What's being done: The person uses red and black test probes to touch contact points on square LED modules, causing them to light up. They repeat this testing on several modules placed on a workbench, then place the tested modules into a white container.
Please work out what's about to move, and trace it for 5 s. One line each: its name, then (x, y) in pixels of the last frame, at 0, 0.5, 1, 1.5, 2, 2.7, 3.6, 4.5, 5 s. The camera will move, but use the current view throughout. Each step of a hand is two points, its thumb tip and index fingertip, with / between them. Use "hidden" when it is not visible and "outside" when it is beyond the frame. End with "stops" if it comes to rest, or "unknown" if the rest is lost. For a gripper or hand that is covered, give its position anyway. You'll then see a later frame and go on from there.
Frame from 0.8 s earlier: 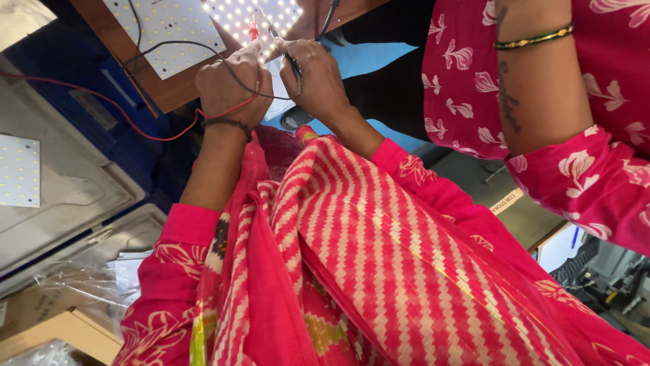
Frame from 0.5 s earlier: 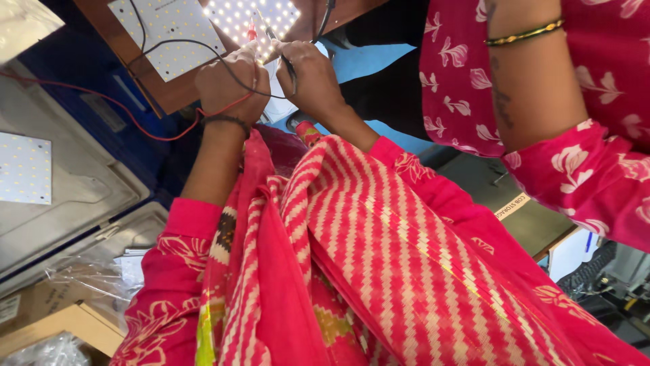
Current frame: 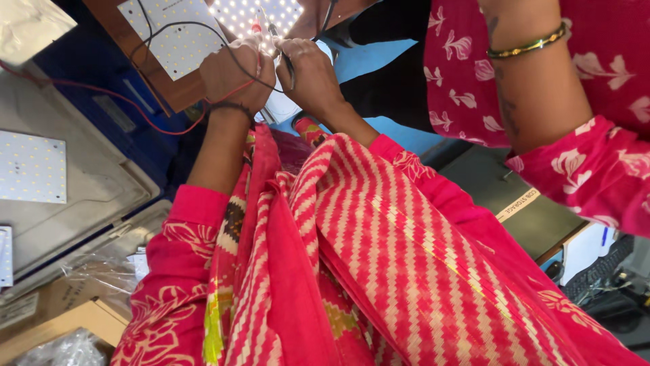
red test probe: (257, 37) (254, 32) (255, 26) (256, 31) (260, 53) (262, 61) (262, 54) (249, 32) (248, 36)
black test probe: (285, 61) (282, 51) (281, 52) (283, 57) (287, 61) (280, 53) (274, 48) (264, 47) (263, 53)
left hand: (266, 55)/(255, 62) (262, 51)/(251, 62) (262, 50)/(252, 61) (268, 50)/(260, 47) (270, 46)/(263, 38) (267, 46)/(274, 28) (264, 44)/(268, 34) (258, 43)/(260, 32) (255, 49)/(257, 33)
right hand: (282, 62)/(279, 43) (275, 51)/(274, 36) (275, 52)/(273, 33) (278, 58)/(278, 38) (282, 62)/(279, 46) (272, 52)/(283, 46) (296, 65)/(292, 29) outside unknown

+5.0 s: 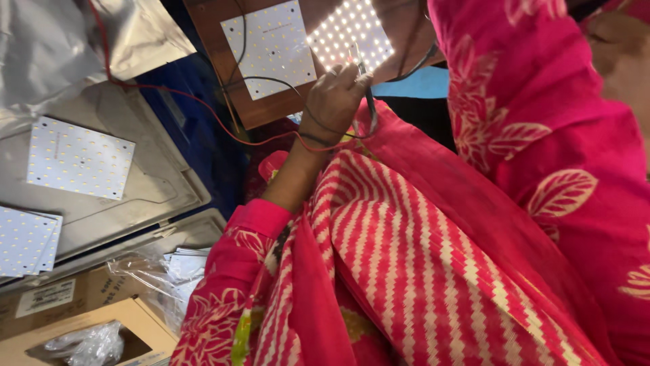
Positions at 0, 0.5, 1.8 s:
red test probe: (357, 75) (359, 87) (353, 104)

